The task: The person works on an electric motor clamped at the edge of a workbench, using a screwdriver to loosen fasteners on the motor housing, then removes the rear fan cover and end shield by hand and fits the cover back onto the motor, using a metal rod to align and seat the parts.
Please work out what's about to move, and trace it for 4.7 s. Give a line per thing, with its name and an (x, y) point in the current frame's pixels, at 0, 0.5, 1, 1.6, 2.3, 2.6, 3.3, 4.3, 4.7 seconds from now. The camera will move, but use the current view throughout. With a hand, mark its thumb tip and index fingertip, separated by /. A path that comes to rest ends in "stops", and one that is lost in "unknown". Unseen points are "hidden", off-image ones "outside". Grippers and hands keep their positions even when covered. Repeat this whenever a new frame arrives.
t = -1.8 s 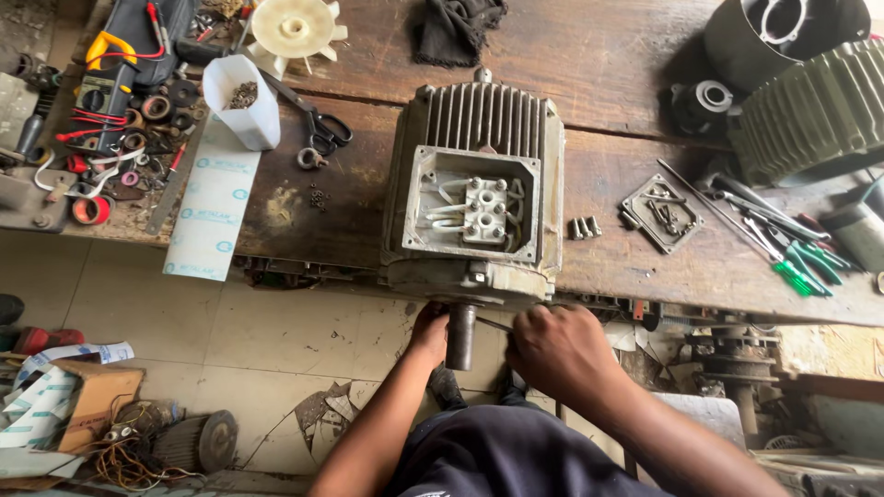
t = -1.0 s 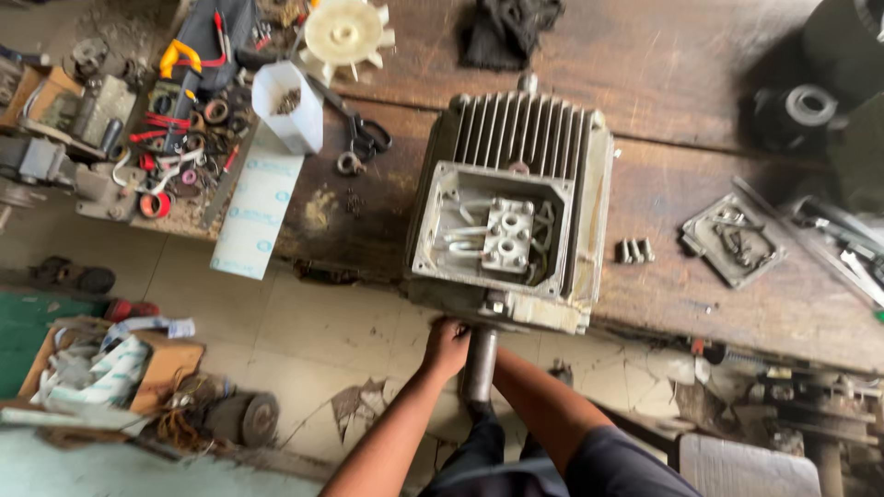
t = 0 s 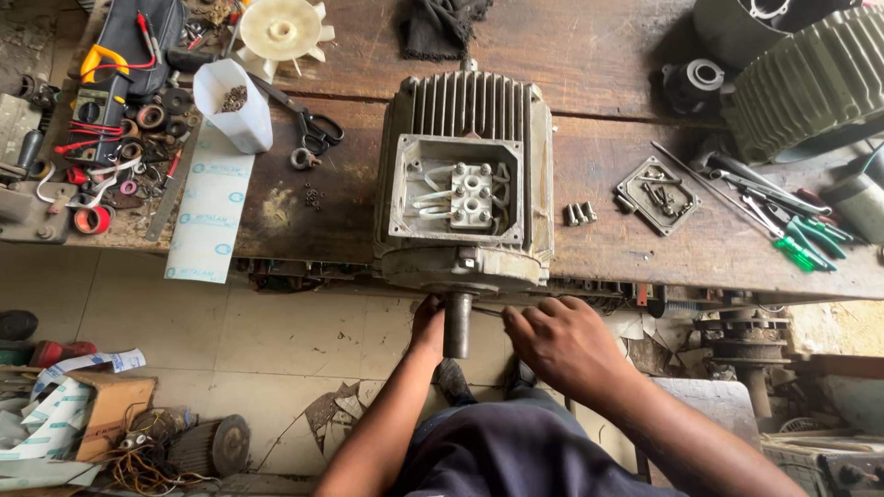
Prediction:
long metal offset ring wrench: (495, 313) (504, 314) (495, 308) (487, 317) hidden hidden (491, 312) (494, 328) (512, 348)
left hand: (460, 296)/(460, 289) (443, 293)/(442, 274) (429, 293)/(433, 283) (426, 298)/(428, 297) (403, 304)/(401, 295) (416, 313)/(429, 314) (436, 288)/(439, 284) (439, 303)/(440, 295) (437, 325)/(431, 314)
right hand: (513, 337)/(513, 311) (543, 338)/(543, 307) (538, 330)/(540, 299) (528, 340)/(537, 332) (413, 308)/(419, 308) (418, 320)/(421, 317) (522, 324)/(538, 322) (530, 343)/(539, 342) (526, 351)/(537, 351)

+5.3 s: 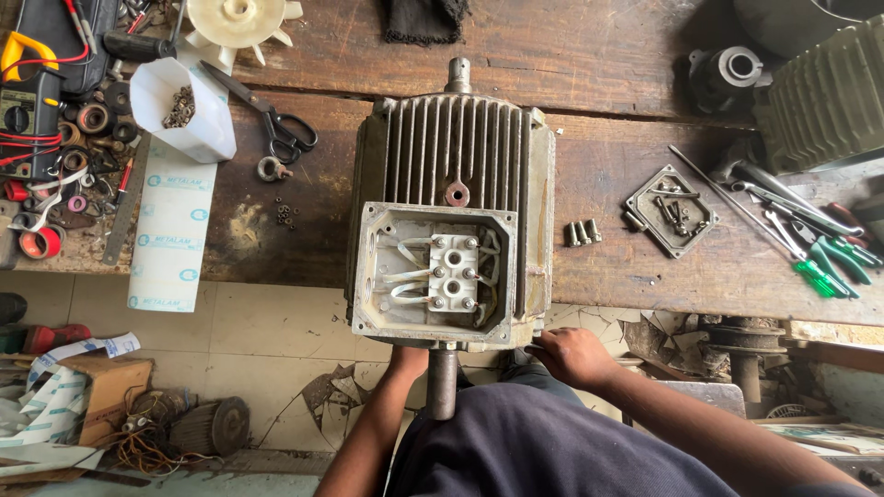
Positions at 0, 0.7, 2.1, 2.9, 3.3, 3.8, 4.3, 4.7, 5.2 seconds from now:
long metal offset ring wrench: (505, 336) (490, 327) hidden (517, 387) (545, 329) (531, 313) (514, 320) (475, 318) hidden
left hand: (444, 325)/(444, 315) (438, 313)/(442, 305) (433, 291)/(442, 287) (428, 390)/(428, 380) (435, 305)/(430, 288) (466, 292)/(449, 274) (456, 293)/(441, 268) (451, 294)/(439, 273) (428, 291)/(413, 279)
right hand: (529, 350)/(541, 347) (525, 334)/(535, 335) (463, 346)/(471, 343) (562, 396)/(576, 392) (609, 357)/(607, 322) (637, 379)/(623, 338) (588, 378)/(601, 358) (580, 359)/(553, 325) outside/(496, 438)

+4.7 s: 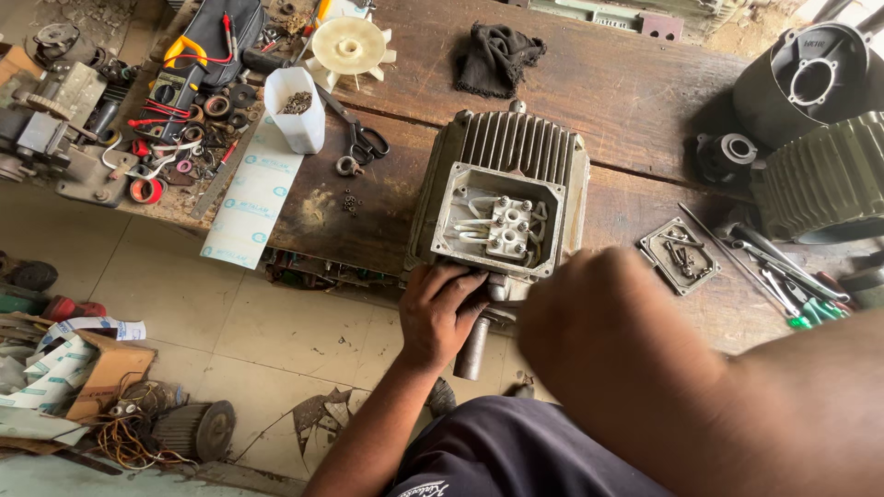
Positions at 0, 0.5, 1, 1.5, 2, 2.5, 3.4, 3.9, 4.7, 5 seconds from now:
long metal offset ring wrench: (512, 306) hidden hidden hidden hidden hidden (442, 290) (499, 313) (502, 333) (498, 342)
left hand: (486, 297)/(481, 273) (468, 289)/(457, 276) (454, 281)/(430, 265) (427, 287)/(419, 269) (434, 289)/(424, 269) (445, 274)/(438, 256) (419, 289)/(415, 275) (454, 297)/(450, 282) (447, 303)/(440, 268) (442, 310)/(438, 274)
right hand: (607, 335)/(587, 303) (563, 362)/(552, 341) (533, 316)/(525, 331) (623, 352)/(590, 356) (650, 355)/(609, 355) (659, 320)/(625, 326) (430, 323)/(434, 298) (523, 332)/(524, 306) (540, 354)/(571, 370) (538, 374)/(570, 393)

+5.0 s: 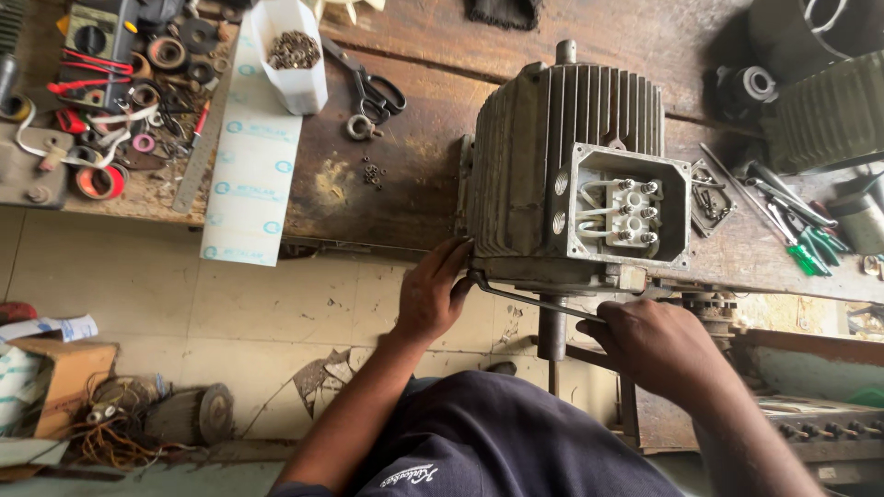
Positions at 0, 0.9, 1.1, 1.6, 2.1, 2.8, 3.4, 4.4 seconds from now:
long metal offset ring wrench: (541, 304) (513, 305) (517, 299) (518, 310) (525, 305) (546, 301) (548, 317) (526, 290)
left hand: (474, 276)/(469, 240) (443, 282)/(442, 244) (443, 276)/(441, 241) (455, 286)/(447, 250) (454, 281)/(447, 245) (466, 282)/(460, 244) (465, 288)/(462, 252) (449, 274)/(443, 244)
right hand: (586, 331)/(616, 344) (555, 324)/(572, 324) (550, 320)/(580, 324) (563, 329)/(586, 339) (573, 308)/(585, 322) (638, 288)/(649, 291) (645, 295)/(639, 304) (620, 262)/(618, 276)

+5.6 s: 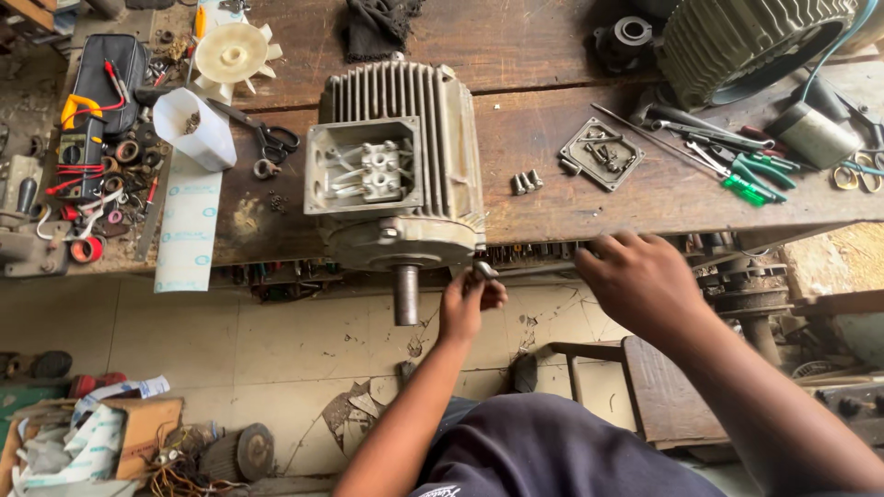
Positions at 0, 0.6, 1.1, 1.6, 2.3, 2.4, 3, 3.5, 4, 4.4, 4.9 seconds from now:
long metal offset ring wrench: (541, 271) (542, 257) (553, 273) (545, 292) (539, 265) (539, 265) (554, 284) (549, 280) (545, 280) (532, 258) (487, 302)
left hand: (483, 272)/(492, 273) (479, 257)/(495, 256) (481, 274)/(509, 269) (469, 294)/(493, 294) (466, 262)/(484, 253) (468, 261)/(488, 253) (479, 282)/(502, 283) (479, 275)/(499, 276) (477, 275)/(496, 278) (470, 257)/(489, 256) (423, 301)/(433, 286)
right hand: (587, 271)/(587, 261) (576, 257)/(587, 251) (579, 279)/(614, 281) (579, 294)/(602, 295) (564, 274)/(594, 266) (567, 278)/(599, 273) (592, 293)/(619, 293) (585, 289)/(607, 288) (582, 286)/(605, 287) (575, 264)/(584, 258) (522, 307)/(528, 298)

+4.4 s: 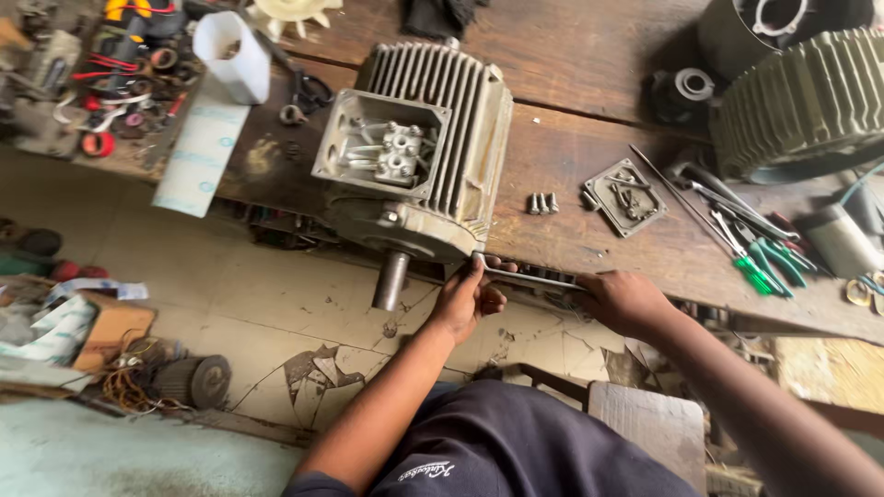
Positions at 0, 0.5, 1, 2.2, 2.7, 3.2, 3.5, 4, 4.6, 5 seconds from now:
long metal offset ring wrench: (535, 279) (478, 308) (473, 283) (478, 319) (482, 302) (460, 350) (490, 265) (498, 249) (475, 289) (466, 288)
left hand: (475, 260)/(493, 265) (416, 289)/(431, 277) (426, 258)/(429, 258) (432, 294)/(429, 280) (435, 281)/(437, 282) (400, 334)/(406, 331) (412, 249)/(406, 238) (418, 233)/(400, 216) (388, 265)/(383, 248) (370, 264)/(367, 248)
right hand: (574, 297)/(585, 294) (511, 323)/(519, 316) (507, 296)/(513, 292) (507, 331)/(537, 348) (507, 315)/(530, 320) (502, 366)/(515, 362) (539, 286)/(548, 282) (546, 267)/(567, 265) (526, 320)/(553, 311) (516, 306)/(530, 298)

